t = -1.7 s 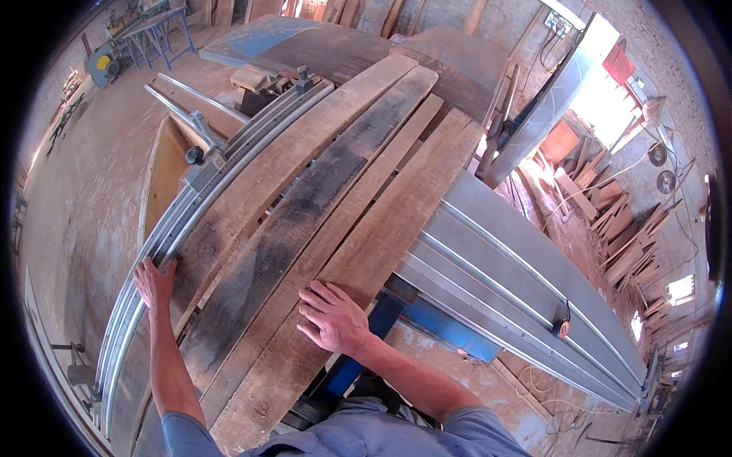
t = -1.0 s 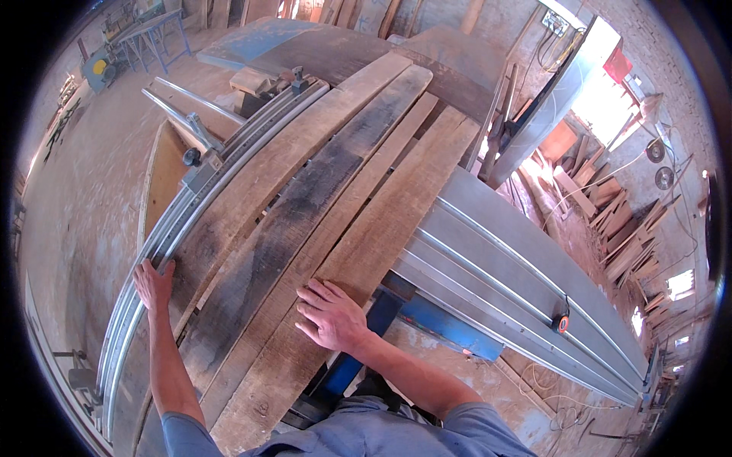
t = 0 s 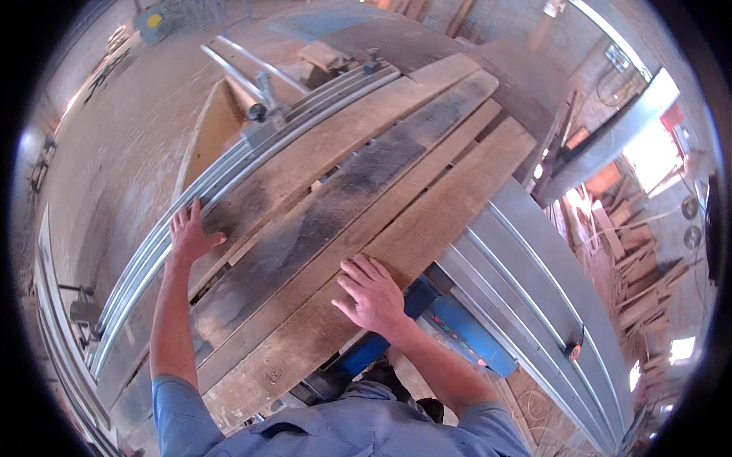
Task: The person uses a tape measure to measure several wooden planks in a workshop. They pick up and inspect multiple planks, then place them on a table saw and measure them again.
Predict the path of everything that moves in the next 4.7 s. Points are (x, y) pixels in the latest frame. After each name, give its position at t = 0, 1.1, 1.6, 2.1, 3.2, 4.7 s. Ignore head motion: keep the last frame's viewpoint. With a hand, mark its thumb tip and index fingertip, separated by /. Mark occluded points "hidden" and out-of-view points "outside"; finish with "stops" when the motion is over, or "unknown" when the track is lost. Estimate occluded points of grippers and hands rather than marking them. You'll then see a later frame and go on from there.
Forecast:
wide light brown plank: (337, 295) (371, 305) stops
left hand: (220, 239)/(196, 197) (207, 219)/(185, 204) stops
right hand: (338, 300)/(345, 278) (266, 185)/(289, 155) (266, 186)/(288, 155) (266, 186)/(288, 155) (266, 186)/(288, 155) (295, 215)/(302, 180)

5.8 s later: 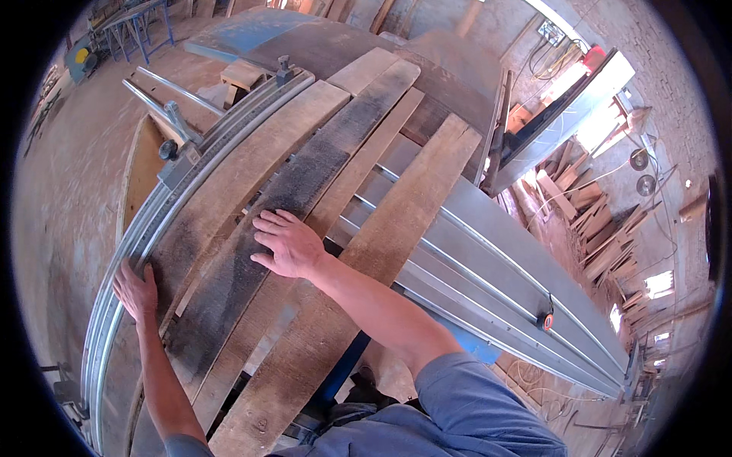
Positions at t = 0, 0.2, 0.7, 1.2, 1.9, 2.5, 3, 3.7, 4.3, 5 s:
wide light brown plank: (320, 334) (320, 334) (320, 334) (320, 334) (320, 334) (320, 334) (320, 334) (320, 334) (320, 334) (344, 369)
dark stained plank: (238, 274) (239, 274) (237, 272) (235, 272) (234, 272) (232, 270) (234, 269) (235, 270) (231, 273) (224, 278)
brown plank with dark patch: (192, 234) (192, 234) (186, 235) (183, 235) (179, 234) (177, 231) (176, 227) (179, 223) (188, 222) (178, 239)
narrow wooden plank: (268, 299) (269, 299) (267, 299) (263, 298) (259, 297) (255, 292) (255, 289) (256, 287) (262, 290) (249, 295)
sliding saw carriage with aluminium fence: (157, 211) (157, 211) (153, 211) (150, 209) (146, 208) (145, 205) (143, 202) (148, 199) (158, 195) (149, 212)

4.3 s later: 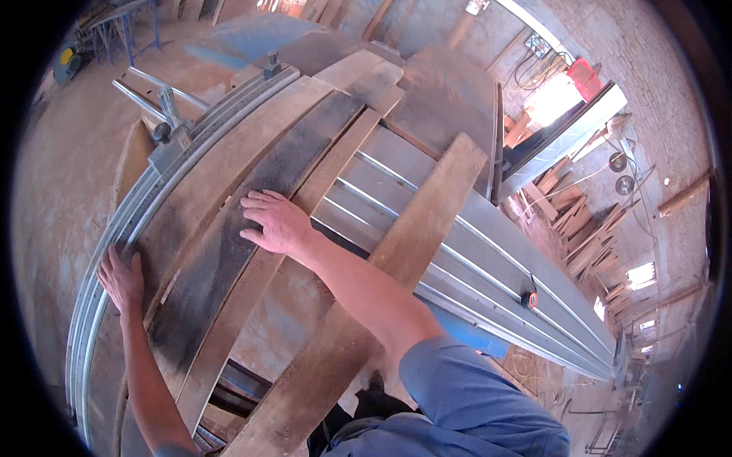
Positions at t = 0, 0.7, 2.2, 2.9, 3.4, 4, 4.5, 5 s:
wide light brown plank: (334, 352) (330, 351) (265, 398) (264, 390) (269, 383) (289, 322) (280, 330) (268, 339)
dark stained plank: (220, 260) (210, 265) (173, 328) (172, 324) (195, 311) (208, 260) (206, 272) (197, 287)
brown plank with dark patch: (174, 223) (163, 241) stops
narrow wooden plank: (248, 288) (236, 294) stops
sliding saw carriage with aluminium fence: (145, 194) (135, 212) stops
left hand: (133, 259)/(110, 246) (329, 414)/(299, 382) (282, 431)/(299, 420) (281, 409)/(287, 401) (275, 406)/(281, 401) (248, 421)/(252, 413) (247, 417)/(249, 408) (246, 414)/(253, 406)
right hand: (246, 235)/(249, 216) (245, 236)/(249, 214) (275, 207)/(277, 192) (279, 203)/(282, 189) (269, 215)/(267, 207) (243, 231)/(249, 212) (242, 227)/(250, 210) (244, 233)/(251, 206)

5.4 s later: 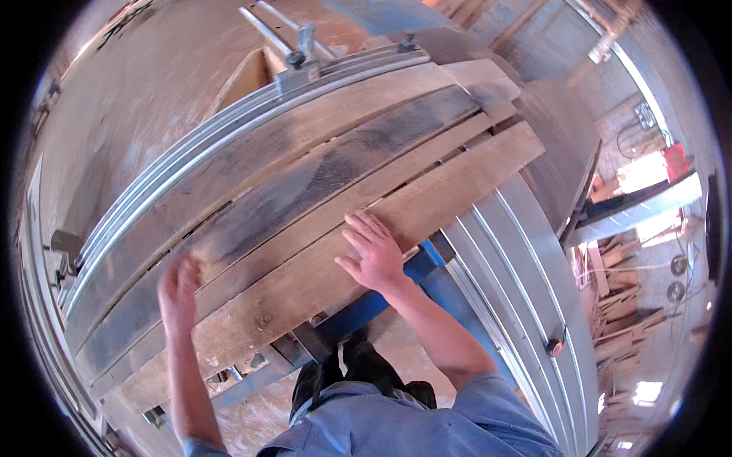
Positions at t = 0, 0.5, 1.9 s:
wide light brown plank: (315, 280) (340, 258) (335, 262)
dark stained plank: (274, 203) (274, 203) (305, 175)
brown plank with dark patch: (242, 166) (255, 140) (262, 138)
narrow wooden plank: (292, 238) (292, 238) (302, 213)
sliding saw carriage with aluminium fence: (223, 128) (232, 114) (240, 111)
left hand: (189, 263)/(192, 257) (198, 165)/(182, 148) (202, 152)/(189, 146)
right hand: (336, 260)/(348, 232) (331, 249)/(346, 234) (330, 247)/(348, 248)

